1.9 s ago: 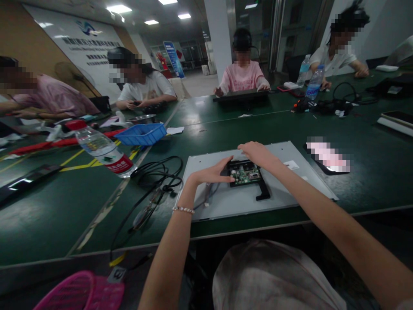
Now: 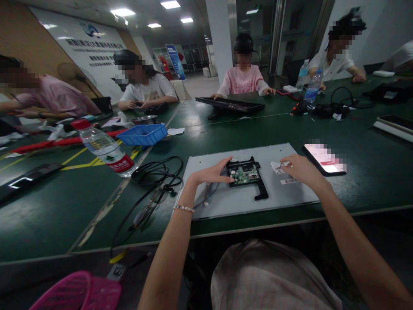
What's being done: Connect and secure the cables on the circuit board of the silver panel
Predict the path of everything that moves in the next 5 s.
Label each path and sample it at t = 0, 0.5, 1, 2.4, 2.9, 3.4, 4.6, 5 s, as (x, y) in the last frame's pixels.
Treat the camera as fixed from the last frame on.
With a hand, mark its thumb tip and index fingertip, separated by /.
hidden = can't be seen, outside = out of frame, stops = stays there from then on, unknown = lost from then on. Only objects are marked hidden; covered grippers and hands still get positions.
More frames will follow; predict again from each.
small white tape strip: (276, 165) (274, 166) (264, 172) (262, 173) stops
long white tape strip: hidden hidden hidden (204, 178) (204, 178) (202, 177) (213, 185) (217, 188)
right hand: (284, 167)/(280, 162) (278, 165)/(276, 163) (268, 170)/(266, 171) (264, 174)/(262, 173) (266, 179)/(260, 176) (267, 182)/(260, 177) stops

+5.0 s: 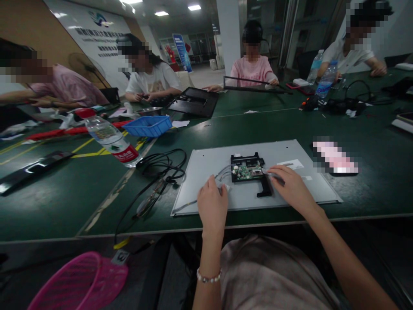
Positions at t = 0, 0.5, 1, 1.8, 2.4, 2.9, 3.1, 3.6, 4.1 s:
small white tape strip: (265, 171) (265, 171) (265, 171) (266, 172) (280, 166) hidden hidden hidden hidden
long white tape strip: (218, 183) (215, 181) (214, 177) (204, 174) (205, 174) hidden hidden hidden hidden
left hand: (222, 186)/(216, 177) (220, 183)/(214, 170) (222, 187)/(224, 188) (201, 186)/(204, 179) (202, 185)/(204, 177) (219, 176)/(223, 169) (236, 160)/(239, 155) (235, 154)/(238, 155) (234, 148)/(237, 150)
right hand: (273, 178)/(266, 173) (273, 179)/(266, 173) (273, 179)/(266, 173) (275, 178)/(268, 176) (281, 174)/(275, 161) (277, 178)/(271, 171) stops

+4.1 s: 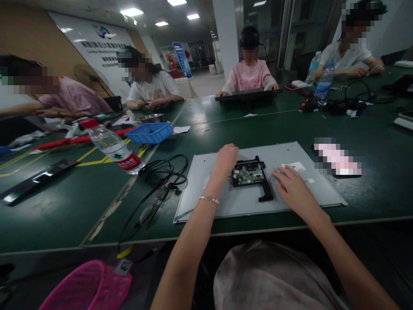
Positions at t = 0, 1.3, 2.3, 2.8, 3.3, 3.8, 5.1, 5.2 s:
left hand: (236, 153)/(238, 154) (234, 156)/(234, 158) (233, 160)/(236, 161) (232, 161)/(236, 162) (234, 162)/(236, 162) (232, 163)/(235, 162) (234, 162)/(236, 159) (237, 160)/(237, 157)
right hand: (278, 182)/(271, 175) (275, 183)/(272, 170) (245, 155)/(242, 152) (245, 150)/(245, 153) (266, 158)/(265, 156) (260, 153)/(259, 154) (269, 156)/(266, 154) (275, 158)/(273, 156)

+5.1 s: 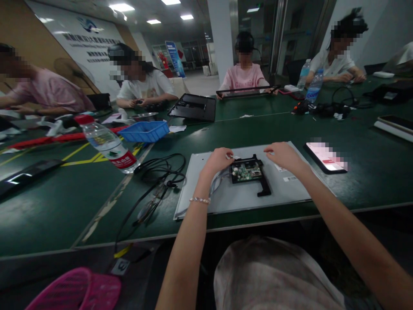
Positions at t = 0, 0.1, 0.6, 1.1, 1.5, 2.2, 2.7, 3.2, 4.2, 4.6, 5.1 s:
small white tape strip: (279, 167) (279, 167) (279, 167) (279, 167) (279, 167) (280, 163) (267, 166) (265, 169) stops
long white tape strip: (201, 177) (201, 177) (201, 177) (201, 177) (201, 177) (201, 177) (201, 177) (201, 177) (201, 177) (208, 175) (215, 177)
left hand: (233, 159)/(234, 157) (236, 158)/(235, 155) (237, 155)/(237, 159) (236, 158)/(239, 159) (237, 158)/(238, 161) (236, 153)/(234, 156) (248, 157)/(254, 157) (259, 168)/(266, 170) (213, 177)/(219, 170) (206, 185)/(210, 182) (220, 191)/(225, 190)
right hand: (266, 153)/(263, 152) (272, 155)/(269, 154) (276, 159)/(273, 160) (280, 158)/(276, 157) (283, 157)/(279, 155) (287, 162)/(282, 159) (269, 166)/(268, 166) (268, 169)/(265, 170) (269, 163)/(265, 165) (270, 164)/(265, 165) (247, 176)/(241, 177)

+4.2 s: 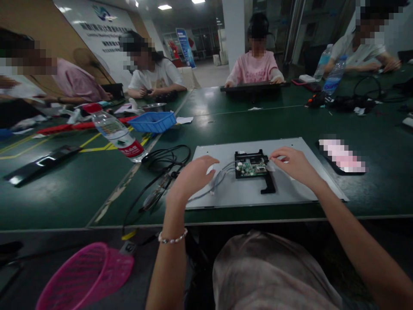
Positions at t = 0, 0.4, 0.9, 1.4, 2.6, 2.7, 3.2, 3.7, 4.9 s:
small white tape strip: (271, 165) (271, 165) (271, 165) (271, 165) (271, 165) (270, 165) (268, 166) (280, 166) (280, 164)
long white tape strip: (210, 170) (210, 169) (216, 172) (217, 176) (218, 179) (218, 179) (211, 174) (204, 170) (205, 172)
left hand: (215, 171)/(221, 164) (207, 179)/(212, 176) (221, 185)/(226, 184) (215, 182)/(217, 170) (222, 181)/(217, 167) (224, 185)/(221, 172) (213, 179)/(219, 176) (210, 180)/(212, 178) (240, 147)/(239, 151)
right hand: (274, 160)/(270, 162) (275, 161)/(270, 161) (250, 172)/(243, 173) (226, 196)/(219, 189) (257, 191)/(247, 184) (268, 179)/(260, 173) (274, 168)/(269, 168) (281, 171)/(274, 165) (261, 189)/(252, 182)

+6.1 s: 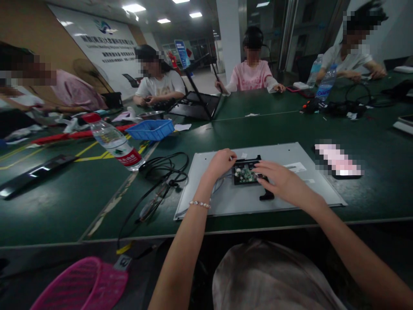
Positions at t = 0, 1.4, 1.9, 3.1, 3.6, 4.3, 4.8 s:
small white tape strip: (279, 170) (279, 170) (279, 170) (279, 170) (279, 170) (269, 174) (269, 174)
right hand: (259, 179)/(251, 172) (262, 153)/(261, 153) (256, 149)/(254, 150) (284, 165)/(279, 161) (282, 169)/(279, 169) (272, 172)/(269, 173) (270, 175)/(267, 174)

